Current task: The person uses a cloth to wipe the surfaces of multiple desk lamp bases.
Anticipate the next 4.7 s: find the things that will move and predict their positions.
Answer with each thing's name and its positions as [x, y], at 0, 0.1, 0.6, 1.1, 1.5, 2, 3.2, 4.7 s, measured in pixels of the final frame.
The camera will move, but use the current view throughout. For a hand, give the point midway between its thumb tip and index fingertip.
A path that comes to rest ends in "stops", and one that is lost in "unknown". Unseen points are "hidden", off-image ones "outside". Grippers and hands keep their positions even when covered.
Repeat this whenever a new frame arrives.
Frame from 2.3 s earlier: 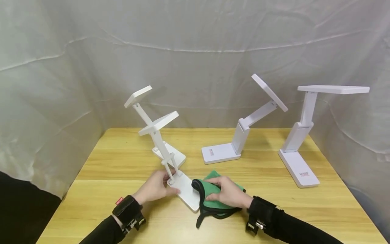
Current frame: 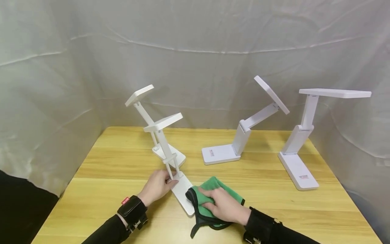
green cloth with black trim: [211, 202] [209, 199] [209, 199] [201, 192] [209, 199] [213, 202] [208, 201] [230, 190]
left hand: [179, 178] [179, 178] [178, 178] [178, 178] [178, 178] [178, 178] [178, 178] [189, 208]
right hand: [199, 195] [197, 192] [198, 193] [191, 186] [197, 193] [199, 197] [197, 196] [227, 176]

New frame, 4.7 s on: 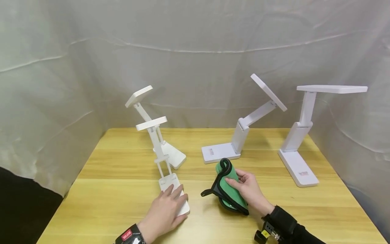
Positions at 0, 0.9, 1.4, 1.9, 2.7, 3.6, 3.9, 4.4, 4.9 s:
white folding desk lamp: [161, 158] [110, 135] [110, 131] stops
white folding desk lamp: [149, 122] [149, 122] [149, 122] [149, 122] [155, 127] [177, 152] stops
green cloth with black trim: [229, 188] [228, 189] [227, 189] [226, 190] [230, 190] [198, 188] [200, 193] [204, 194] [202, 196]
left hand: [189, 206] [129, 181] [122, 175] [122, 174] [160, 133] [188, 154] [189, 157] [188, 157] [187, 164]
right hand: [226, 174] [224, 176] [223, 177] [222, 177] [226, 177] [187, 193] [189, 200] [193, 199] [189, 202]

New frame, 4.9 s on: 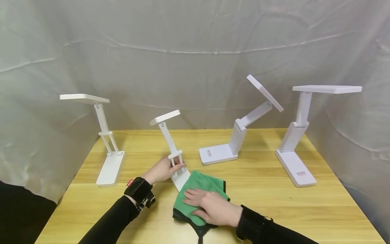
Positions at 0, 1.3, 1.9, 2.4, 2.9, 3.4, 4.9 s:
green cloth with black trim: [200, 199] [191, 190] [194, 193] [193, 189] [196, 189] [204, 195] [193, 190]
left hand: [185, 166] [183, 153] [184, 155] stops
right hand: [187, 204] [179, 195] [183, 198] [181, 192] [185, 193] [193, 198] [180, 195]

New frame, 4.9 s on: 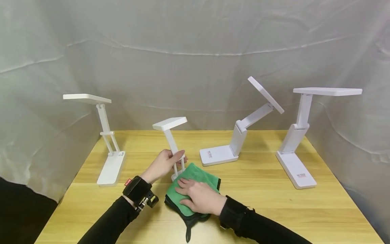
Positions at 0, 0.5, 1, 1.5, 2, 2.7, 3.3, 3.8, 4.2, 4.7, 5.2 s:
green cloth with black trim: [193, 190] [201, 194] [202, 199] [199, 188] [204, 194] [199, 186] [201, 189] [207, 199] [204, 196] [198, 186] [209, 204]
left hand: [186, 156] [186, 157] [186, 158] [186, 169] stops
right hand: [180, 196] [189, 196] [190, 205] [193, 178] [194, 182] [192, 177] [192, 179] [196, 186] [195, 184] [190, 177] [196, 198]

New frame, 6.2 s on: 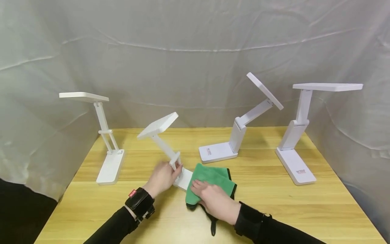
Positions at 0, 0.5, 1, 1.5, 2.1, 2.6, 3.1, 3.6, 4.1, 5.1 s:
white folding desk lamp: [175, 158] [175, 163] [175, 163] [179, 165] stops
green cloth with black trim: [209, 187] [215, 193] [201, 189] [210, 186] [205, 186] [204, 183] [206, 182] [218, 181] stops
left hand: [183, 169] [182, 183] [182, 183] [187, 188] [186, 166] stops
right hand: [195, 194] [206, 193] [191, 186] [200, 186] [195, 189] [193, 191] [198, 190] [213, 190] [212, 189] [212, 183]

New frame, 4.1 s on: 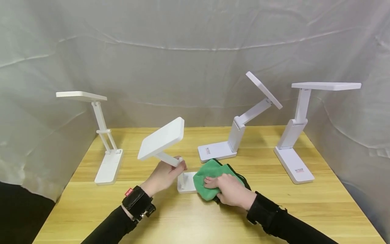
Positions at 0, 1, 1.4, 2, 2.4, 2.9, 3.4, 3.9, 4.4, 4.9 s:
white folding desk lamp: [177, 163] [178, 162] [178, 164] [173, 159] [173, 157] stops
green cloth with black trim: [216, 180] [216, 178] [218, 181] [215, 191] [213, 185] [208, 186] [207, 185] [202, 187] [198, 184] [200, 190]
left hand: [186, 166] [186, 166] [188, 167] [179, 175] [179, 172] stops
right hand: [211, 188] [211, 183] [212, 184] [205, 192] [207, 191] [202, 193] [199, 191] [192, 185] [188, 181] [189, 183]

